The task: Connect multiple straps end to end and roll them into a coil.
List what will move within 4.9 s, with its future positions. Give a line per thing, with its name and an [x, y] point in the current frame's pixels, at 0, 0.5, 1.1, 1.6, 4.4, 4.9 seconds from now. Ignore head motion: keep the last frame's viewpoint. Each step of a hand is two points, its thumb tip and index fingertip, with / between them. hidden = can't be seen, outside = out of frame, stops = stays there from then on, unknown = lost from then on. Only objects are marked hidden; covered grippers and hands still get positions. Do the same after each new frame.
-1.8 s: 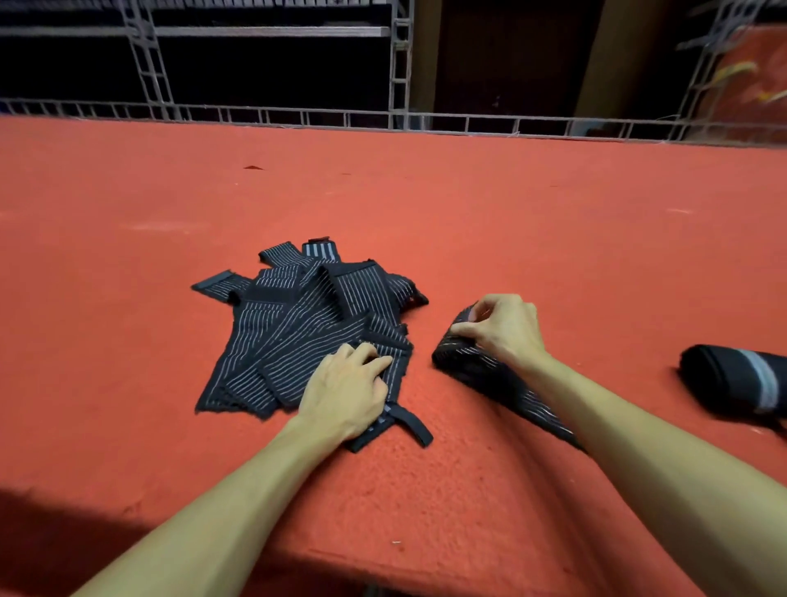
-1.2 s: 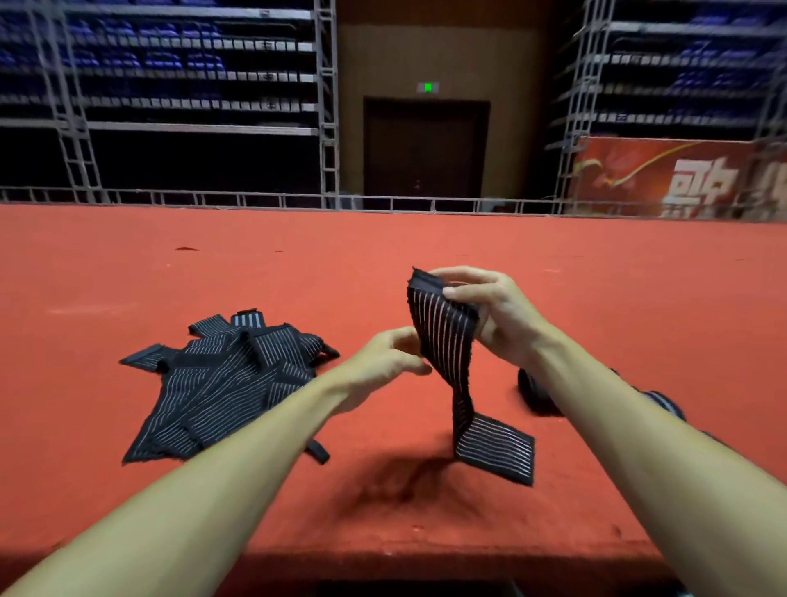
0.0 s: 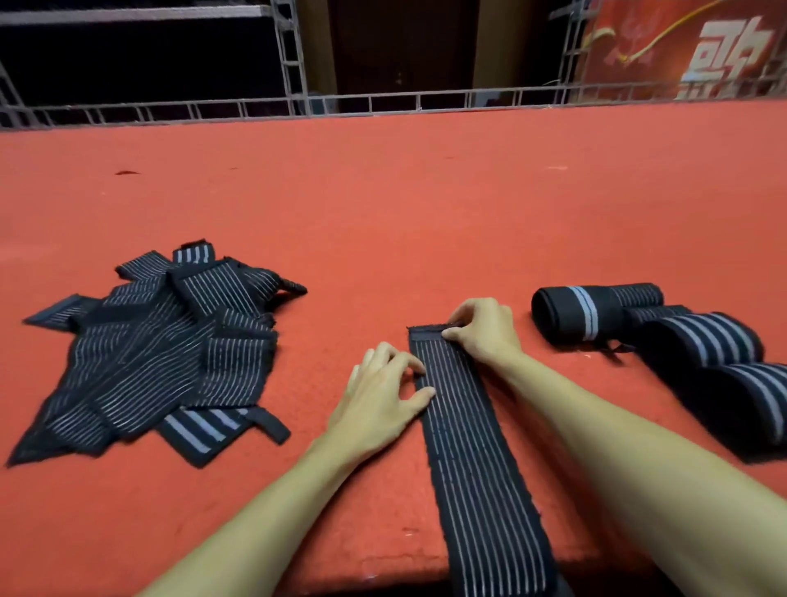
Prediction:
black pinstriped strap: [184, 369] [184, 369] [231, 363] [246, 314] [412, 422] [461, 355]
left hand: [436, 386]/[428, 370] [334, 375]/[358, 370] [179, 388]/[200, 383] [210, 380]/[225, 364] [317, 420]/[323, 409] [312, 400]/[318, 394]
right hand: [444, 329]/[449, 325] [387, 343]/[383, 334] [236, 393]/[242, 389] [354, 268]/[341, 277] [439, 424]/[464, 426] [429, 306]/[433, 318]

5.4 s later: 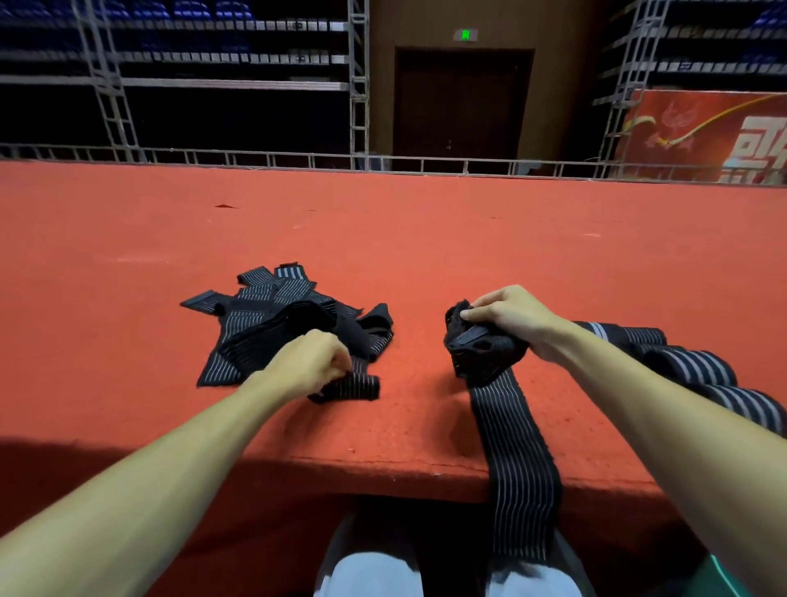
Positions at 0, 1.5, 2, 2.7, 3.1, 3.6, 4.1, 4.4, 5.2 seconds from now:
black pinstriped strap: [516, 458] [516, 458] [516, 458] [503, 423] [521, 394] [453, 429] [442, 424] [438, 422] [448, 404]
black pinstriped strap: [482, 346] [444, 419] [435, 454] [435, 454] [435, 454] [435, 454] [441, 431] [437, 429] [447, 409]
black pinstriped strap: [350, 382] [351, 364] stops
left hand: [340, 371]/[348, 370] [430, 385]/[419, 371] [451, 375]/[462, 370] [488, 370]/[468, 342] [517, 352]/[521, 351] [447, 374]/[445, 378] [422, 333]/[423, 331] [421, 334]/[422, 337] [436, 309]/[443, 313]
right hand: [460, 317]/[460, 323] [453, 324]/[454, 319] [467, 329]/[463, 328] [510, 316]/[510, 315] [514, 267]/[517, 264] [466, 346]/[465, 344] [444, 342]/[447, 342] [441, 342]/[444, 344] [457, 304]/[458, 304]

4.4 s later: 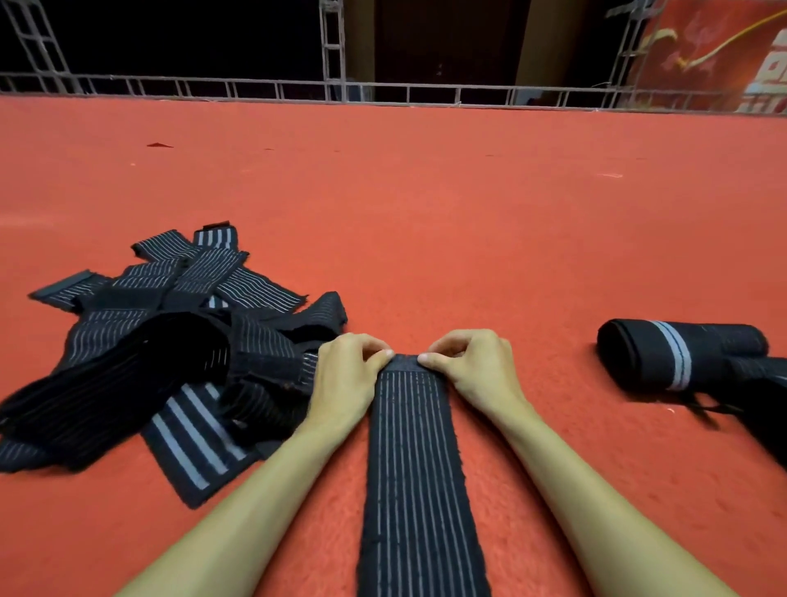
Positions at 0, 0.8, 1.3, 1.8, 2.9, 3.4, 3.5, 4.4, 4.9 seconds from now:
black pinstriped strap: [416, 474] [425, 540] [504, 582] [458, 474] [459, 463] [458, 461] [458, 462] [464, 474] [460, 472]
black pinstriped strap: [416, 474] [424, 500] [485, 514] [453, 468] [454, 462] [453, 459] [454, 460] [458, 470] [455, 468]
left hand: [388, 344]/[390, 346] [400, 339]/[415, 343] [469, 325]/[493, 348] [442, 352]/[453, 347] [438, 352]/[451, 341] [438, 330]/[448, 345] [437, 332]/[448, 357] [458, 361]/[451, 335] [439, 362]/[443, 344]
right hand: [420, 354]/[424, 356] [442, 325]/[444, 328] [486, 292]/[505, 317] [463, 325]/[453, 364] [465, 338]/[456, 362] [453, 371]/[457, 348] [452, 372]/[456, 348] [457, 363]/[460, 348] [453, 359]/[452, 346]

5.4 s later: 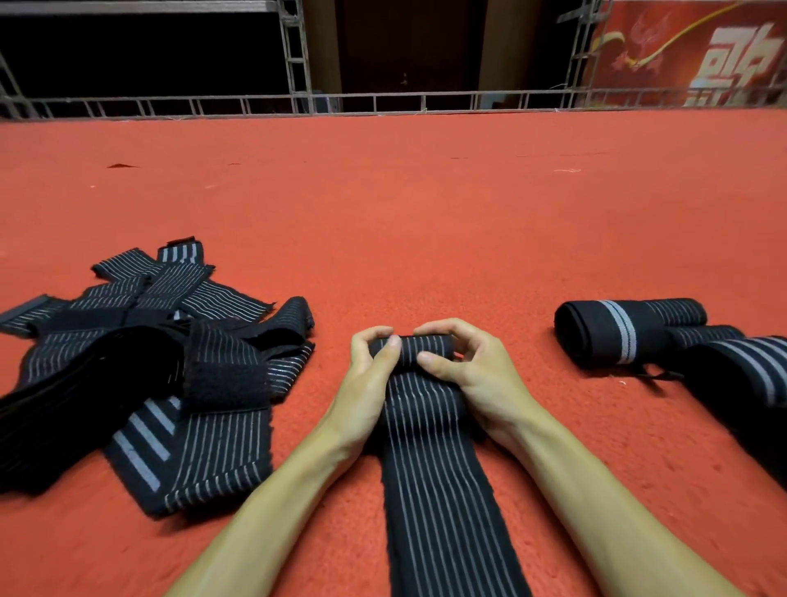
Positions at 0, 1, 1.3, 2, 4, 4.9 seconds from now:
black pinstriped strap: [430, 443] [438, 432] [434, 421] [425, 392] [561, 363] [628, 390]
black pinstriped strap: [430, 443] [438, 432] [434, 421] [425, 392] [561, 363] [628, 390]
left hand: [396, 338]/[399, 328] [407, 344]/[411, 328] [417, 357]/[411, 339] [410, 341]/[403, 330] [554, 383]/[538, 346] [567, 390]/[564, 353]
right hand: [414, 362]/[415, 338] [430, 350]/[436, 310] [435, 343]/[425, 300] [427, 360]/[423, 329] [583, 381]/[573, 345] [668, 373]/[643, 359]

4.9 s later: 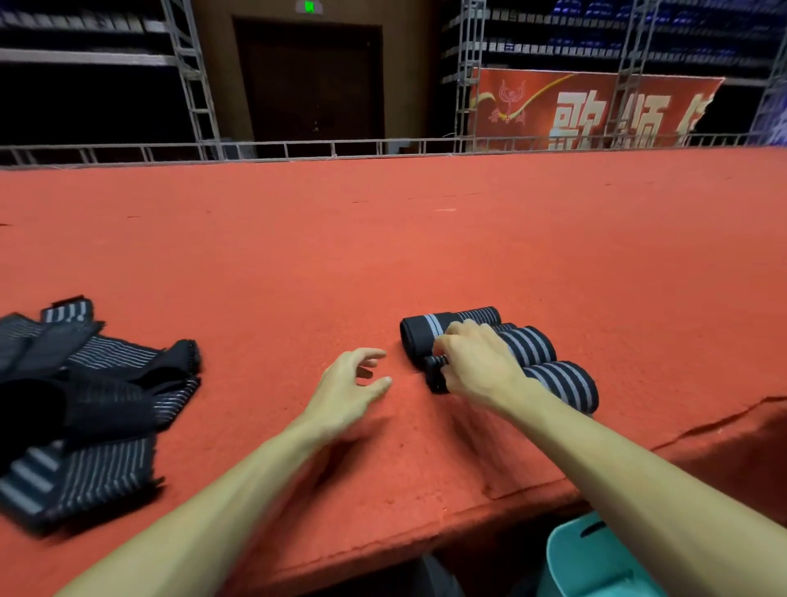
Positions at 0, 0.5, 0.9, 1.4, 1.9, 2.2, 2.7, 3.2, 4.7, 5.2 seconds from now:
black pinstriped strap: [105, 465] [105, 465] [122, 470] [231, 421] [314, 434] [310, 387] [317, 303] [392, 403] [429, 465] [429, 465]
black pinstriped strap: hidden hidden hidden hidden [92, 414] [92, 414] [92, 414] [92, 414] [93, 408] [137, 380]
left hand: [388, 381]/[388, 355] [43, 454]/[80, 443] [54, 469]/[68, 459] [142, 458]/[159, 430] [292, 460]/[297, 439] [285, 460]/[282, 443] [253, 387]/[252, 400] [319, 384]/[346, 370] [171, 424]/[187, 425] [177, 414]/[187, 379]
right hand: [451, 358]/[441, 352] [177, 446]/[191, 435] [103, 496]/[145, 450] [240, 416]/[269, 392] [346, 409]/[370, 405] [333, 389]/[328, 368] [357, 218]/[354, 229] [357, 236]/[358, 243] [224, 388]/[224, 374] [240, 358]/[240, 361]

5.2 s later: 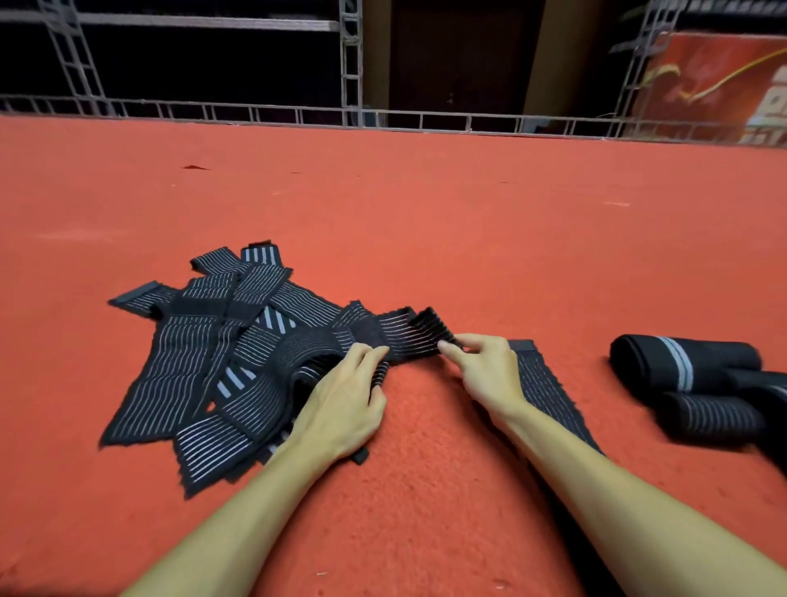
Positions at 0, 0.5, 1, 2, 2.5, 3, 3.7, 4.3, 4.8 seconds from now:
black pinstriped strap: [553, 406] [553, 406] [553, 406] [553, 406] [553, 406] [553, 406] [609, 475] [602, 577] [480, 490]
black pinstriped strap: [344, 338] [395, 335] [579, 310] [572, 495] [468, 479] [445, 491] stops
left hand: [380, 383]/[389, 349] [414, 417]/[437, 414] [471, 361]/[469, 290] [637, 433]/[644, 421] [460, 415]/[436, 373] [469, 397]/[480, 399] [569, 416]/[561, 386] [597, 490]/[591, 475] [438, 371]/[438, 370]
right hand: [441, 340]/[437, 342] [588, 252]/[574, 251] [728, 187]/[780, 130] [552, 255]/[548, 257] [469, 325]/[476, 313] [517, 339]/[512, 332] [576, 292]/[581, 289] [549, 310]/[557, 315] [483, 376]/[487, 376]

